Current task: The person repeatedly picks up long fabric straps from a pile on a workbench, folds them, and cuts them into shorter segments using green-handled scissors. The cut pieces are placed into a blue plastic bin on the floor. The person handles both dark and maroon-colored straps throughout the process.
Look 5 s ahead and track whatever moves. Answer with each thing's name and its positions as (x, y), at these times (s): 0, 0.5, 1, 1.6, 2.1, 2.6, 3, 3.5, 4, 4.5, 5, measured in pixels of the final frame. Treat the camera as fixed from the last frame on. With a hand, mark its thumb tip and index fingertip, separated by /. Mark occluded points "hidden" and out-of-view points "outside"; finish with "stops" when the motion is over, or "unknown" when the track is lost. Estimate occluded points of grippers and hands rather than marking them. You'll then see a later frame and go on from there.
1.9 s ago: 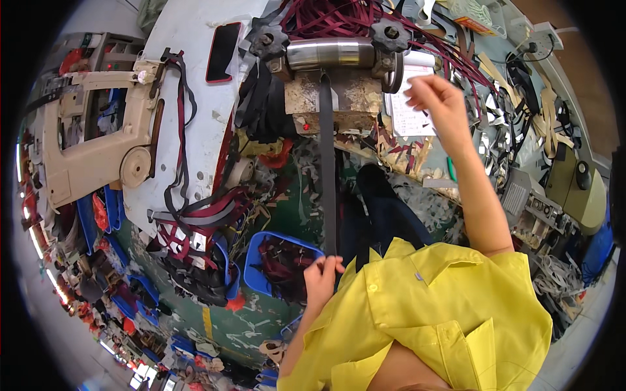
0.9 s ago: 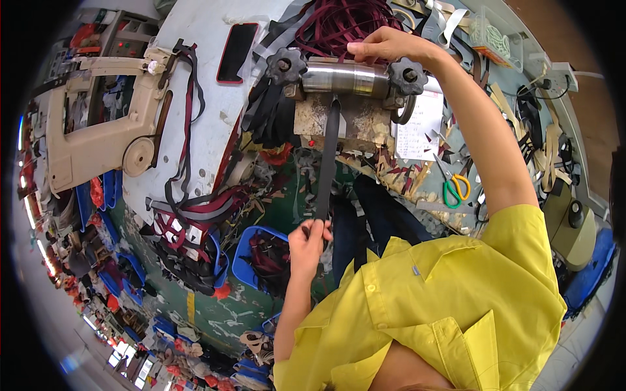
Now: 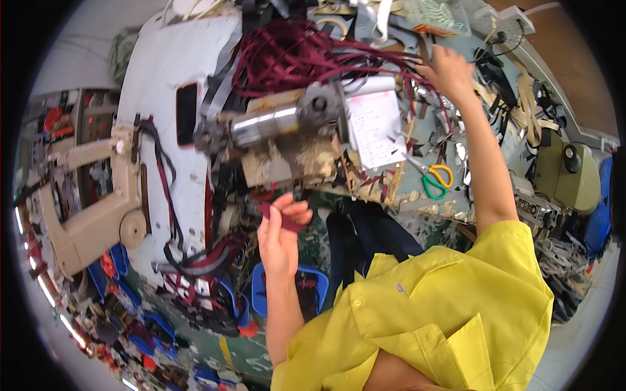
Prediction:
metal strap folding guide: (279, 166) (279, 166) (279, 166) (296, 228) (314, 270) (301, 200) (288, 161) stops
dark and maroon strap: (282, 218) (289, 201) (388, 232) (320, 212) (328, 221) (307, 186) (313, 163) (324, 231) (304, 180) (296, 159) hidden
dark and maroon strap: hidden hidden (261, 202) (295, 258) (306, 282) (285, 223) hidden hidden hidden hidden (310, 243)
left hand: (269, 209)/(288, 196) (231, 278)/(276, 221) (276, 190)/(274, 189) (304, 245)/(303, 228) (323, 271)/(321, 263) (300, 212)/(310, 211) (303, 227)/(313, 229) (326, 309)/(332, 307) (318, 315)/(324, 315) (303, 286)/(312, 283) (273, 248)/(297, 232)
right hand: (412, 54)/(413, 53) (289, 260)/(292, 249) (371, 282)/(373, 276) (309, 241)/(314, 240) (317, 243)/(316, 246) (330, 193)/(327, 178) (363, 174)/(359, 169) (375, 117)/(371, 114) (341, 39)/(343, 46) (279, 90)/(292, 88) (359, 14)/(357, 20)

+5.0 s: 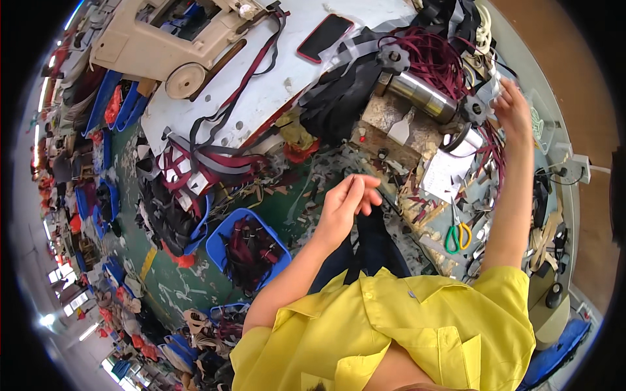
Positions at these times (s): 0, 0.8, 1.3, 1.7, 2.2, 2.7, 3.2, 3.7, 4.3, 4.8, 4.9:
metal strap folding guide: (400, 129) (400, 125) (395, 172) (384, 208) (392, 173) (403, 127) stops
dark and maroon strap: (383, 198) (415, 193) (393, 199) (383, 212) (381, 181) (371, 176) (375, 201) (379, 184) (413, 122) hidden hidden
left hand: (352, 178)/(374, 183) (389, 126)/(390, 124) (383, 194)/(389, 185) (377, 217)/(376, 218) (381, 181)/(381, 190) (341, 234)/(345, 240) (315, 284)/(318, 287) (339, 243)/(341, 248) (399, 139)/(402, 149) (260, 181)/(257, 184) (227, 189)/(224, 194)
right hand: (504, 84)/(499, 86) (417, 193)/(417, 187) (401, 183)/(399, 189) (406, 192)/(393, 196) (423, 172)/(422, 166) (456, 173)/(454, 169) (494, 87)/(491, 82) (450, 71)/(449, 87) (436, 65)/(432, 73) (551, 149)/(558, 142) (546, 164)/(555, 157)

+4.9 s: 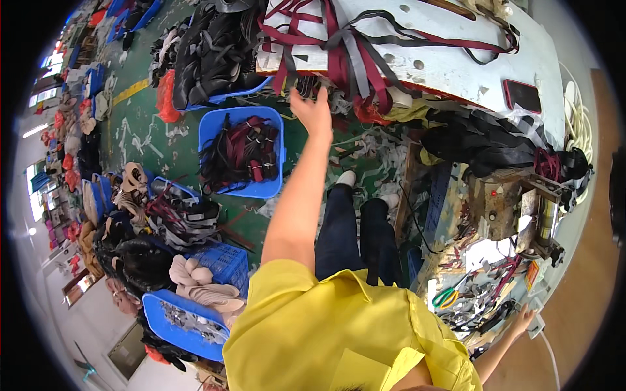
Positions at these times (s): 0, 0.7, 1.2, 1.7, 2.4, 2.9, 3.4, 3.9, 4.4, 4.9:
dark and maroon strap: (288, 61) (248, 81) (217, 155) (332, 201) (253, 178) (276, 166) (299, 79) (110, 105) (203, 191) (292, 213)
dark and maroon strap: hidden hidden hidden hidden (302, 41) (296, 47) (264, 38) (272, 3) (164, 166) (258, 375)
left hand: (328, 91)/(317, 92) (175, 39)/(188, 38) (191, 176)/(198, 172) (296, 231)/(311, 220) (241, 169)/(262, 170) (253, 152)/(272, 151) (240, 58)/(271, 39) (51, 141)/(53, 127) (147, 248)/(166, 259) (244, 347)/(246, 350)
right hand: (527, 308)/(533, 310) (303, 33)/(307, 11) (207, 176)/(207, 177) (285, 170)/(277, 187) (398, 99)/(401, 98) (321, 60)/(313, 55) (306, 44)/(305, 40) (478, 51)/(478, 45) (314, 144)/(288, 125) (368, 350)/(286, 212)

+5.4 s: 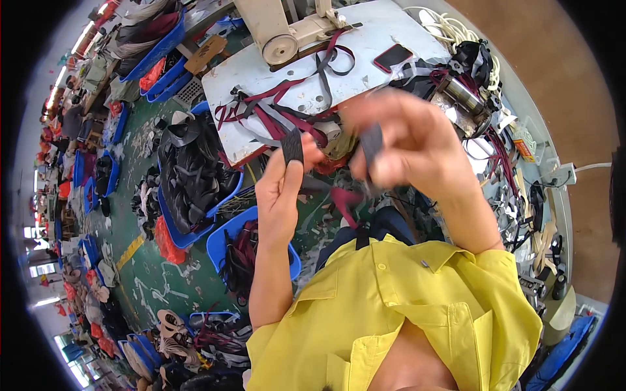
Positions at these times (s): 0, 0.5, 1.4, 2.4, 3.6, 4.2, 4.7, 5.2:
green and yellow scissors: hidden (513, 201) (483, 208) (487, 151) (452, 213) (476, 214) stops
dark and maroon strap: (291, 148) (409, 130) (454, 126) (430, 176) (460, 175) (454, 142) (450, 132) (471, 130)
dark and maroon strap: (371, 147) (442, 153) (482, 159) hidden hidden hidden hidden hidden
left hand: (305, 163)/(325, 157) (392, 149)/(403, 146) (452, 135)/(453, 133) (430, 162)/(417, 160) (462, 165)/(460, 166) (432, 126)/(448, 142) (445, 143)/(441, 135) (464, 131)/(467, 132)
right hand: (373, 181)/(353, 147) (412, 145)/(416, 111) (473, 217)/(482, 213) (446, 169)/(448, 162) (450, 210)/(450, 217) (449, 151)/(459, 145) (456, 137)/(452, 139) (471, 138)/(470, 138)

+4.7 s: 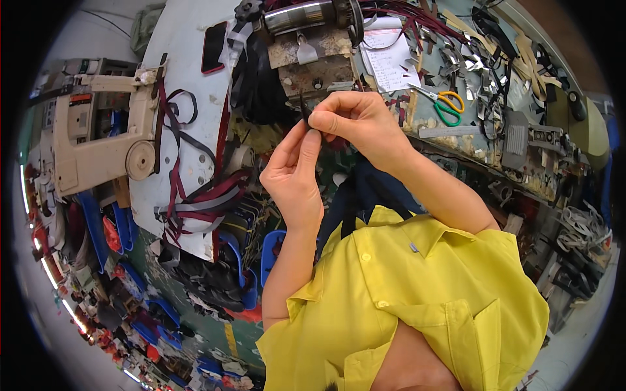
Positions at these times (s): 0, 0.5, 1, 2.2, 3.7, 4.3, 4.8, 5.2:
metal strap folding guide: (306, 51) (306, 51) (308, 59) (318, 73) (307, 51) stops
dark and maroon strap: (305, 113) (333, 71) (332, 93) (318, 84) (310, 88) (307, 53) hidden hidden
left hand: (311, 135)/(302, 120) (321, 89)/(331, 75) (309, 69)/(316, 64) (314, 81)/(325, 95) (320, 149)/(332, 156) (304, 63)/(319, 71) (356, 186)/(355, 189) (361, 203)/(347, 199)
right hand: (315, 120)/(314, 123) (343, 80)/(342, 80) (333, 92)/(337, 89) (345, 51)/(340, 50) (304, 10)/(323, 19) (295, 10)/(302, 21) (435, 40)/(439, 35) (343, 160)/(342, 157)

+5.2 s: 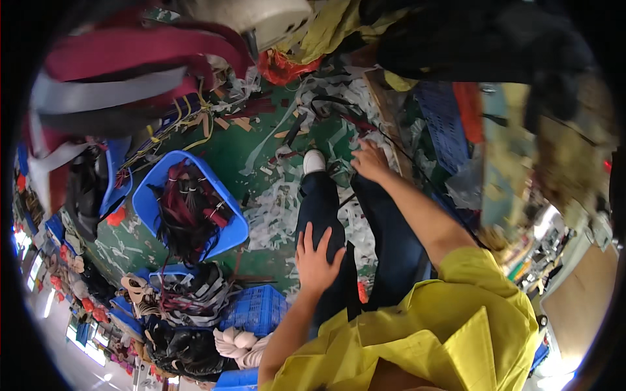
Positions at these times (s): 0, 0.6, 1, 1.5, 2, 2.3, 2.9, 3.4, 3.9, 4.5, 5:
dark and maroon strap: (328, 103) (328, 103) (328, 103) (328, 103) (336, 136) (380, 305) outside hidden (541, 387) hidden hidden
left hand: (343, 252)/(331, 231) (334, 248)/(325, 228) (329, 246)/(320, 227) (329, 246)/(321, 227) (338, 245)/(329, 230) (330, 276)/(370, 264) unknown
right hand: (356, 163)/(356, 156) (337, 131)/(340, 130) (340, 132)/(343, 129) (334, 134)/(333, 129) (339, 156)/(338, 132) (395, 334)/(397, 290) (511, 330)/(514, 321) unknown

